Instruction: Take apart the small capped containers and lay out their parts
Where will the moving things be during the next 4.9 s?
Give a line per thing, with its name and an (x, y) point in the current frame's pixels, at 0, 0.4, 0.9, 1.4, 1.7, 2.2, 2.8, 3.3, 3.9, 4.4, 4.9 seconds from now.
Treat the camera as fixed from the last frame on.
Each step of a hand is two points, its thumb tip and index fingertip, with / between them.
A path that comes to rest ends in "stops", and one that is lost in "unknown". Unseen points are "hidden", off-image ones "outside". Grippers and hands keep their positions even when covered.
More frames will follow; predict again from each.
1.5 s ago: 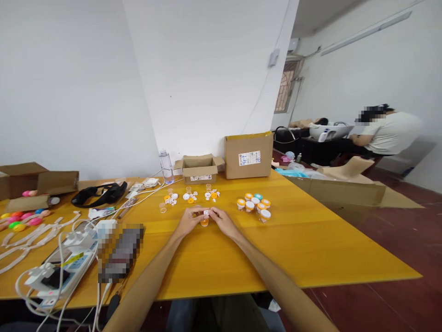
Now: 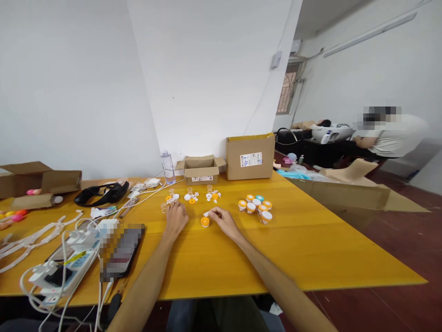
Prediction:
left hand: (181, 213)/(186, 214) (205, 212)/(208, 214) (207, 214)/(207, 213) (209, 215)/(208, 213) (209, 215)/(209, 213) (209, 216)/(209, 212) (209, 216)/(209, 213) (210, 215)/(207, 215) (209, 214)/(206, 215) (208, 212)/(205, 216) (202, 210)/(201, 214)

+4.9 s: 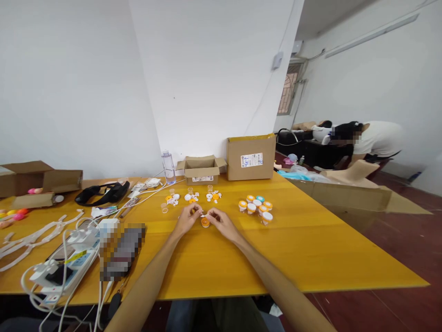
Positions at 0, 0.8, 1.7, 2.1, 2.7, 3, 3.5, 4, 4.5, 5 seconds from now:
left hand: (202, 210)/(201, 214) (185, 211)/(192, 211) (192, 213)/(195, 215) (195, 215)/(201, 214) (185, 211)/(189, 214) (176, 211)/(182, 211) (176, 209)/(176, 208) (178, 205)/(179, 205) (200, 218)/(203, 218) (198, 227)/(204, 219)
right hand: (204, 215)/(207, 220) (206, 214)/(207, 218) (206, 218)/(205, 219) (206, 218)/(205, 218) (207, 218)/(205, 219) (206, 218)/(206, 219) (206, 217)/(205, 219) (201, 228)/(200, 218) stops

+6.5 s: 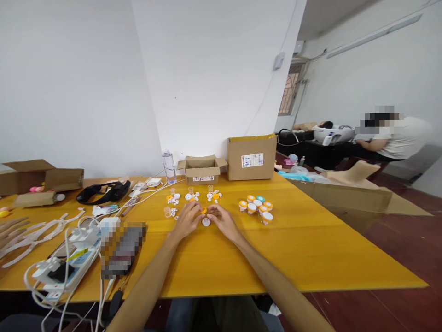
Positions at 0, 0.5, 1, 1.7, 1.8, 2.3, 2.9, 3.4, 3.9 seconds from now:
round orange cap: (204, 211) hidden hidden (184, 212) stops
left hand: (203, 214)/(204, 214) (188, 214)/(192, 215) (187, 214)/(189, 214) (204, 226)/(207, 221) (207, 226)/(207, 222) (208, 225)/(207, 223) (209, 226)/(207, 223) (208, 228)/(207, 225) (210, 231)/(208, 227)
right hand: (207, 215)/(206, 213) (206, 220)/(203, 221) (205, 223)/(201, 224) (207, 221)/(206, 223) (207, 221)/(205, 223) (206, 221)/(206, 224) (209, 220)/(208, 224) (209, 213)/(210, 215) (196, 211)/(197, 214)

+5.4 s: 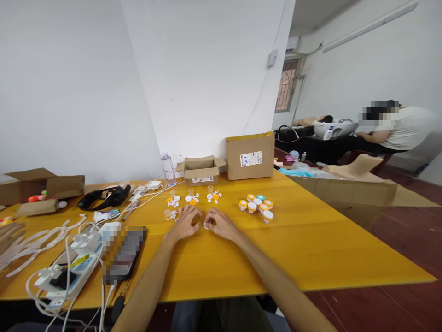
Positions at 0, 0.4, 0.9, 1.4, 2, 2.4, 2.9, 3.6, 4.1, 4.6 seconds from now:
left hand: (196, 224)/(200, 221) (208, 227)/(205, 227) (207, 228)/(205, 227) (206, 228)/(206, 227) (207, 228)/(205, 227) (207, 228)/(206, 227) (208, 228)/(206, 227) (210, 229)/(209, 228) stops

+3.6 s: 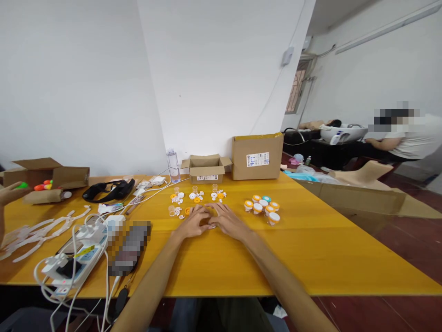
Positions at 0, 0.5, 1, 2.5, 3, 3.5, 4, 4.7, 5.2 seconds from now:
round white disc: hidden hidden hidden (211, 223) (212, 223) (210, 222) (218, 214) hidden hidden
left hand: (214, 227)/(213, 226) (213, 228)/(213, 227) (212, 228)/(213, 227) (190, 205)/(195, 203) (210, 222)/(213, 225) (207, 212)/(208, 216) (212, 225)/(212, 225) (210, 217)/(211, 222) (206, 210)/(208, 214)
right hand: (212, 223)/(209, 229) (211, 223)/(208, 229) (210, 224)/(202, 224) (206, 213)/(202, 216) (209, 232)/(209, 220) (207, 227)/(208, 222) (215, 217)/(213, 214) (208, 211)/(201, 211) (204, 214)/(205, 214)

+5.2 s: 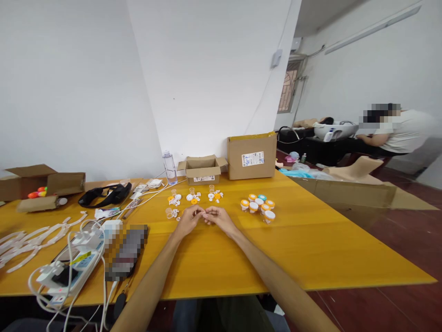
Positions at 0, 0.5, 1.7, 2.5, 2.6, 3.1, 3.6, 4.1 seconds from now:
left hand: (203, 211)/(205, 215) (201, 211)/(201, 216) (185, 200)/(187, 205) (170, 193)/(174, 207) (170, 193)/(174, 207) (165, 197)/(170, 209) (196, 212)/(198, 212) (190, 213)/(193, 213)
right hand: (201, 216)/(202, 215) (200, 219)/(203, 217) (196, 227)/(196, 209) (180, 214)/(178, 210) (179, 212)/(175, 210) (176, 203)/(171, 210) (215, 211)/(209, 209) (239, 206)/(234, 206)

